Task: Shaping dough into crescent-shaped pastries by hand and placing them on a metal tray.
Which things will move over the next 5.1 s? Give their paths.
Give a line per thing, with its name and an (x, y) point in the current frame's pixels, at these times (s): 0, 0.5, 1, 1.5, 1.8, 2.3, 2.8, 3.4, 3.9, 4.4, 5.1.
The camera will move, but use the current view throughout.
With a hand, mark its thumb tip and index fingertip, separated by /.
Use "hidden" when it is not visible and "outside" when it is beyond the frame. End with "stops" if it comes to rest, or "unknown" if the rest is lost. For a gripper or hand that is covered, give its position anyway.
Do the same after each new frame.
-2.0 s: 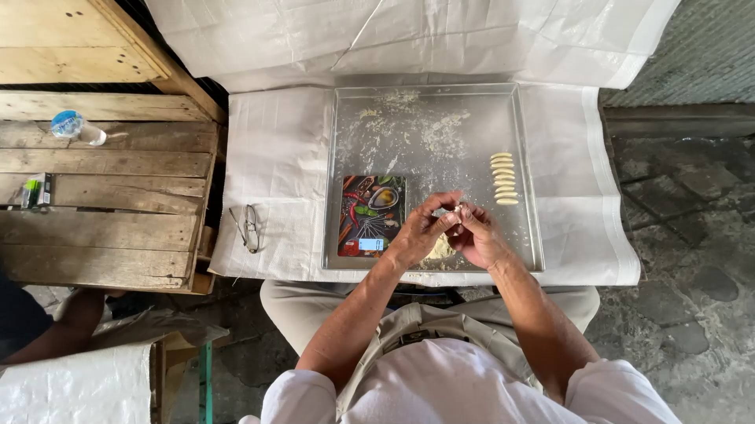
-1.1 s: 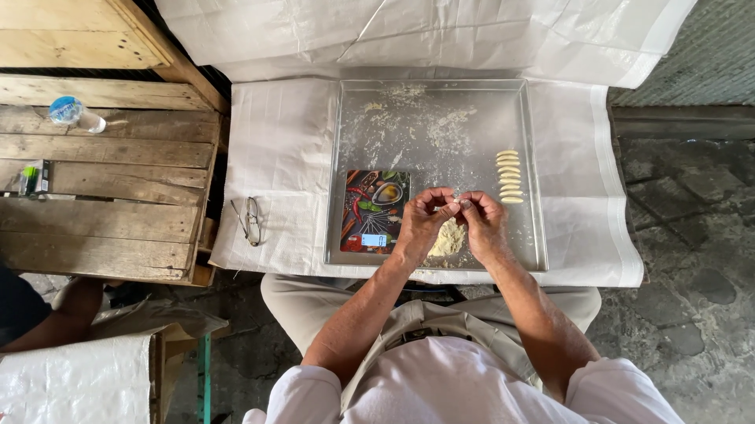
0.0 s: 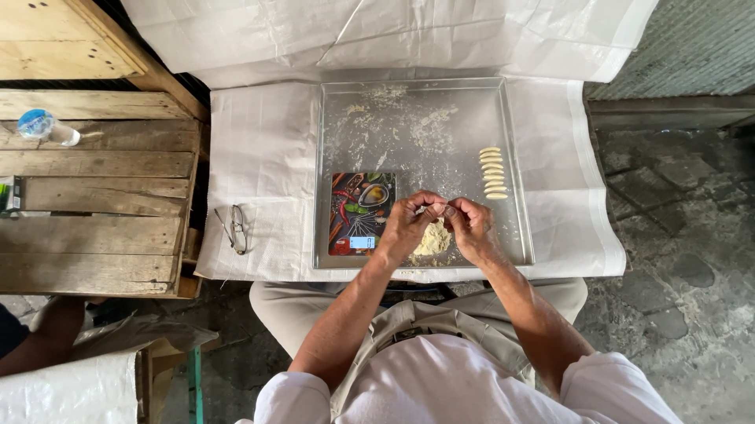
left hand: (444, 206)/(446, 206) (430, 194)/(432, 193) (434, 198)/(437, 203) (432, 199)/(431, 200) (448, 206)/(447, 202) (439, 195)/(437, 198) (437, 205)/(437, 192) (425, 210)/(439, 194) (431, 207)/(429, 197) (440, 202)/(439, 197) (434, 209)/(441, 198)
right hand: (449, 207)/(444, 217) (444, 202)/(437, 199) (445, 207)/(438, 216) (437, 209)/(435, 199) (448, 205)/(444, 205) (451, 195)/(451, 194) (444, 206)/(439, 213) (440, 198)/(432, 207) (439, 202)/(430, 206) (447, 201)/(439, 204) (449, 211)/(440, 212)

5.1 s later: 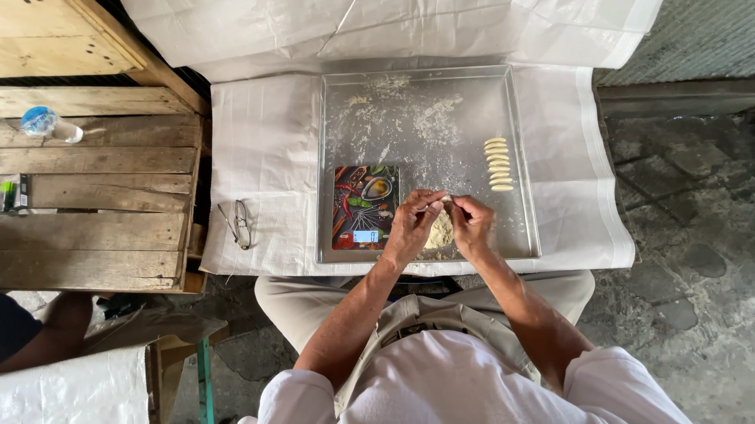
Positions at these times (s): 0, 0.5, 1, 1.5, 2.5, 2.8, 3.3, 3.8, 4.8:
left hand: (439, 203)/(446, 192) (446, 202)/(446, 195) (452, 205)/(443, 179) (444, 194)/(446, 202) (439, 195)/(447, 192) (437, 191)/(441, 187) (442, 191)/(445, 192) (440, 196)/(441, 182) (448, 220)/(444, 199)
right hand: (454, 205)/(445, 206) (433, 210)/(438, 192) (446, 199)/(448, 199) (452, 202)/(449, 198) (450, 201)/(449, 199) (446, 199)/(447, 192) (442, 198)/(448, 182) (454, 191)/(455, 195) (444, 205)/(440, 204)

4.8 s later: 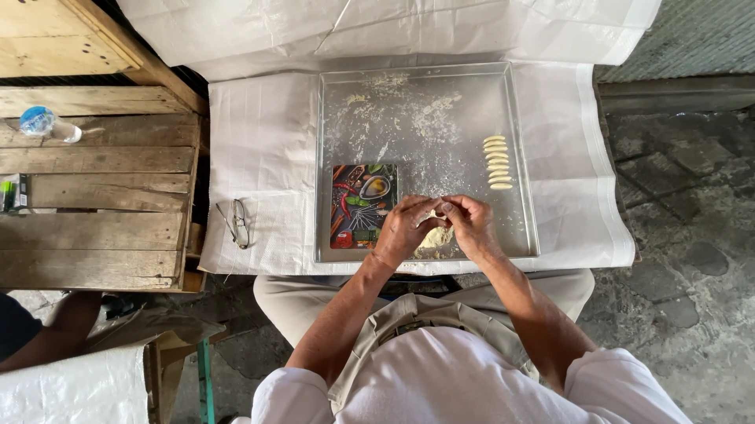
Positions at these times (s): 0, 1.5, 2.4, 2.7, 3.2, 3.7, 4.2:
left hand: (446, 219)/(442, 199) (425, 195)/(430, 205) (441, 209)/(444, 218) (445, 206)/(443, 211) (431, 215)/(430, 201) (435, 216)/(432, 201) (441, 200)/(443, 208)
right hand: (442, 205)/(439, 204) (437, 202)/(437, 194) (442, 215)/(438, 206) (450, 209)/(445, 207) (435, 206)/(424, 213) (435, 204)/(431, 196) (437, 206)/(439, 197)

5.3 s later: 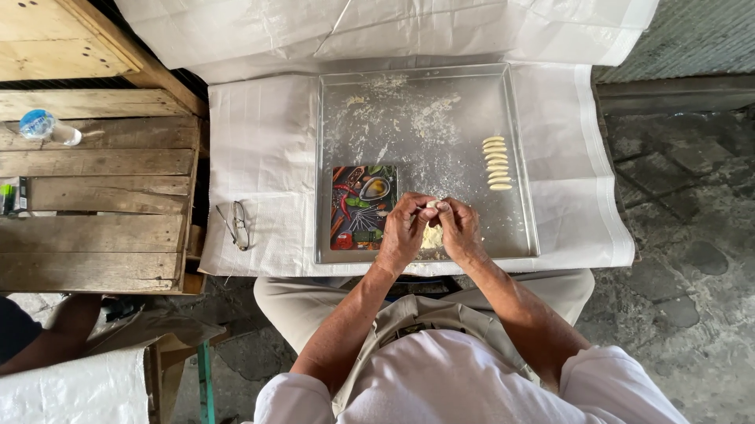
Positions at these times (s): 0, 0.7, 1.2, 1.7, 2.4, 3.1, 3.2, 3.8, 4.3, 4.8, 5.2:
right hand: (440, 200)/(432, 220) (437, 198)/(427, 209) (429, 204)/(427, 204) (429, 208)/(436, 201) (429, 207)/(435, 202) (426, 200)/(426, 192) (433, 196)/(431, 191) (434, 206)/(437, 198) (437, 202)/(437, 198) (428, 197)/(429, 193) (439, 200)/(437, 194)

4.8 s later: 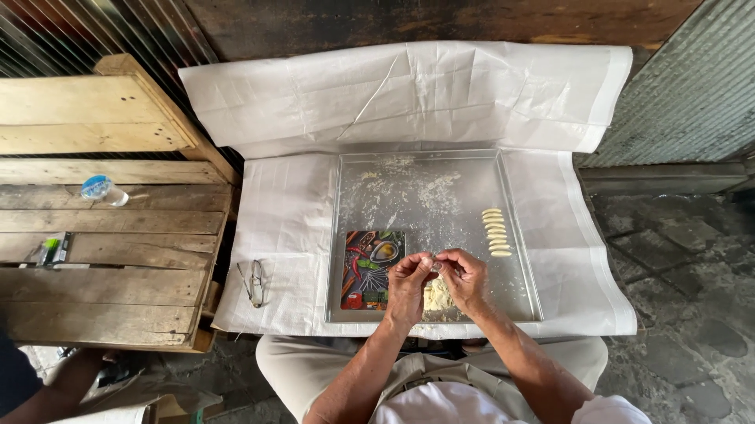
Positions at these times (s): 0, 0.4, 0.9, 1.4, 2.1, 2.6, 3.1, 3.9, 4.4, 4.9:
small dough piece: (434, 261) (443, 256) (437, 258) (446, 246) (449, 247) hidden hidden (420, 238) (419, 245) (417, 252)
left hand: (431, 257)/(433, 255) (443, 258)/(442, 249) (435, 255)/(439, 253) (443, 242)/(445, 237) (443, 244)/(449, 240) (414, 232)/(456, 212) (397, 209)/(423, 170) (380, 221)/(414, 200) (386, 223)/(428, 196) (384, 221)/(420, 198)
right hand: (436, 259)/(436, 255) (445, 262)/(444, 257) (440, 258)/(438, 257) (451, 247)/(453, 238) (451, 250)/(453, 243) (435, 247)/(439, 201) (399, 257)/(391, 203) (452, 178)/(427, 152) (387, 249)/(386, 202) (441, 203)/(420, 193)

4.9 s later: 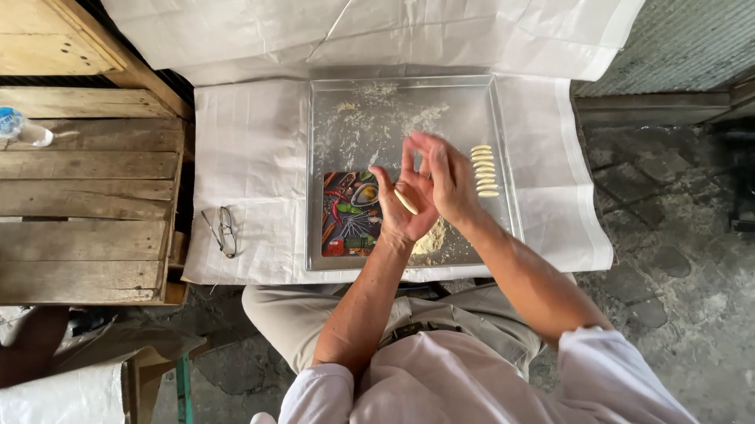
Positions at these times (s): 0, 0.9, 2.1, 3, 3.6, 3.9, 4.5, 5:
small dough piece: (406, 201) (491, 202) (488, 196) stops
left hand: (368, 166)/(410, 139) (331, 207)/(360, 188) (321, 218)/(348, 206) (327, 220)/(351, 208) (322, 223)/(346, 210) (321, 225)/(344, 212) (437, 240)/(432, 215) (429, 243)/(427, 210)
right hand: (437, 147)/(411, 134) (497, 207)/(496, 202) (497, 198)/(498, 196) (490, 201)/(491, 203) (494, 202)/(489, 201) (493, 202)/(489, 200) (443, 236)/(444, 207) (434, 239)/(435, 230)

